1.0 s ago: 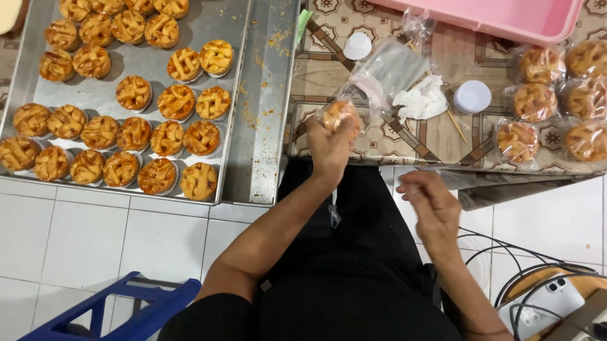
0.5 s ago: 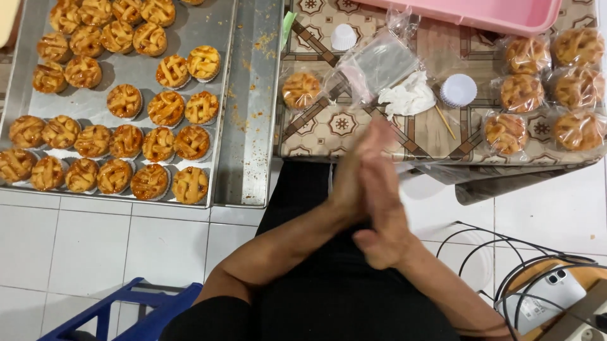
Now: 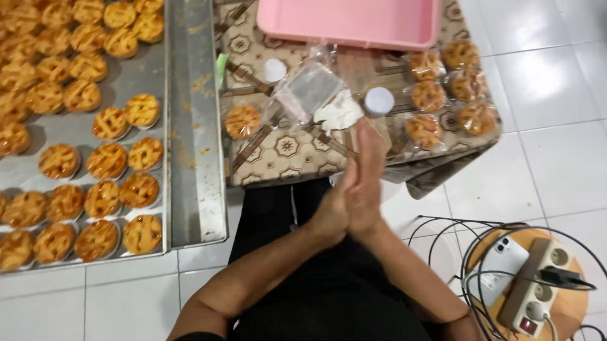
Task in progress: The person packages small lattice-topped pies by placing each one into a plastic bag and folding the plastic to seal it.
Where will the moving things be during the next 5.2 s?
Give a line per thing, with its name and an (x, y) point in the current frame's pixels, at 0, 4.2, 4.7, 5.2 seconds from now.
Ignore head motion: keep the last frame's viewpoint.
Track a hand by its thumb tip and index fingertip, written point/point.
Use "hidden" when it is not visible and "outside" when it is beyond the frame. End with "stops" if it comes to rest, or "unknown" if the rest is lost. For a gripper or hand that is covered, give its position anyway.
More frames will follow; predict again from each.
left hand: (343, 159)/(370, 163) (395, 172)/(394, 173) (349, 235)/(351, 214) (211, 299)/(205, 289)

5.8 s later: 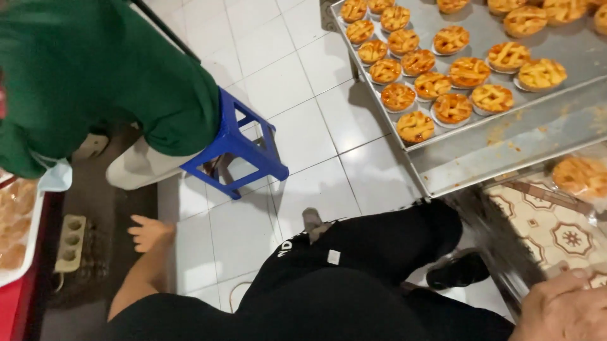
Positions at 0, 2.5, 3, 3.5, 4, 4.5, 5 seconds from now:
right hand: (577, 262)/(581, 284) (602, 259)/outside (600, 262)/outside (605, 272)/outside (581, 269)/outside (589, 271)/outside (586, 273)/outside

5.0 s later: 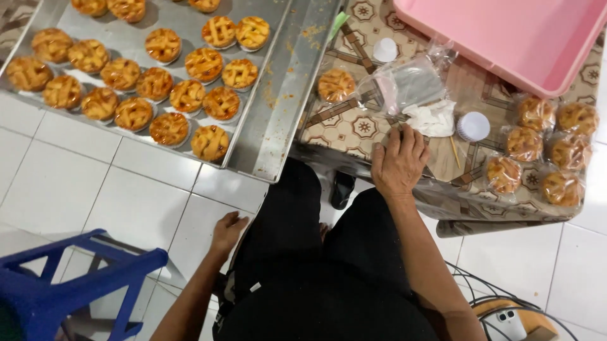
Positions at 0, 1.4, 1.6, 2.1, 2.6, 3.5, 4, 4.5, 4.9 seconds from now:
small lattice-topped pie in paper liner: (336, 85) (336, 85) (336, 85) (349, 74) (419, 79) (389, 176) (396, 194) (406, 187) (407, 191)
clear plastic bag: (340, 85) (340, 85) (340, 85) (345, 73) (419, 77) (380, 189) (395, 196) (404, 189) (409, 193)
left hand: (248, 219)/(237, 215) (212, 260)/(209, 258) (213, 254)/(211, 250) (233, 240)/(227, 232) (286, 199)/(287, 177) (316, 217)/(322, 215) (377, 279)/(382, 241) (361, 304)/(385, 268) (399, 237)/(403, 201)
right hand: (378, 144)/(393, 129) (362, 89)/(372, 69) (340, 91)/(362, 83) (329, 88)/(344, 67) (445, 71)/(420, 50) (418, 207)/(399, 119) (435, 222)/(402, 149) (454, 190)/(392, 144) (460, 190)/(387, 147)

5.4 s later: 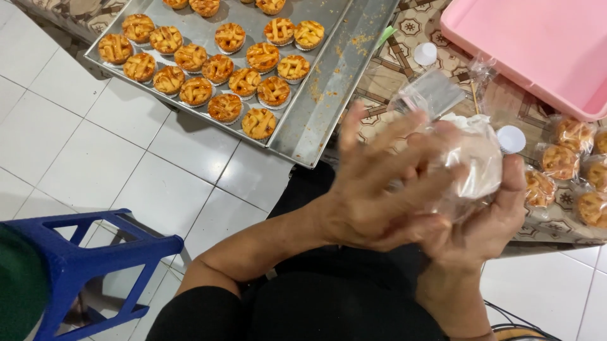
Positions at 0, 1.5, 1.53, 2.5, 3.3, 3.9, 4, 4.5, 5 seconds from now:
small lattice-topped pie in paper liner: (467, 165) (408, 155) (408, 155) (416, 166) (443, 169) (495, 263) (500, 270) (482, 298) (480, 230)
clear plastic bag: (465, 172) (414, 166) (415, 166) (436, 174) (484, 165) (528, 239) (532, 241) (509, 278) (513, 207)
left hand: (456, 219)/(466, 163) (413, 155)/(406, 117) (414, 155)/(406, 117) (428, 203)/(425, 139) (451, 185)/(447, 145) (479, 268)/(486, 204) (488, 250)/(484, 218) (522, 238)/(514, 220) (458, 237)/(448, 162)
right hand: (515, 160)/(458, 134) (464, 221)/(465, 204) (463, 219)/(465, 205) (482, 193)/(479, 188) (522, 210)/(513, 129) outside/(540, 216) outside/(533, 220) (584, 271)/(485, 243) (498, 209)/(586, 221)

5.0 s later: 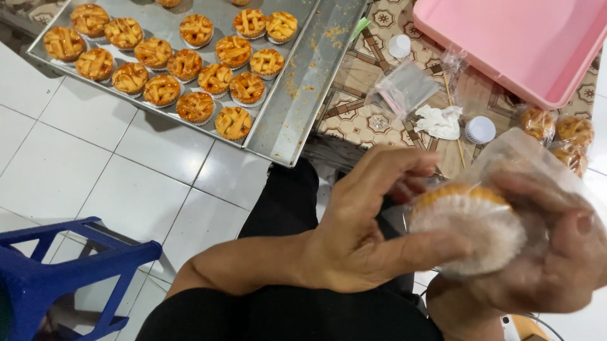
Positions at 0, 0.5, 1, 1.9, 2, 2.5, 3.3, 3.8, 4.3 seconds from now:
small lattice-topped pie in paper liner: (467, 227) (396, 181) (397, 200) (388, 180) (391, 179) (391, 178) (392, 174) (432, 155) (431, 151)
clear plastic bag: (498, 204) (423, 172) (411, 201) (392, 180) (394, 178) (392, 177) (386, 171) (336, 160) (278, 177)
left hand: (447, 237)/(433, 160) (390, 195)/(388, 170) (397, 219)/(404, 182) (392, 166)/(393, 151) (392, 161)/(389, 143) (381, 149)/(380, 153) (385, 149)/(376, 155) (311, 136)/(306, 147) (257, 174)/(261, 173)
right hand: (483, 205)/(572, 218) (546, 222)/(536, 163) (437, 208)/(430, 186) (406, 195)/(387, 179) (407, 192)/(393, 176) (399, 191)/(392, 174) (410, 190)/(407, 169) (447, 163)/(445, 164) (443, 162)/(452, 176)

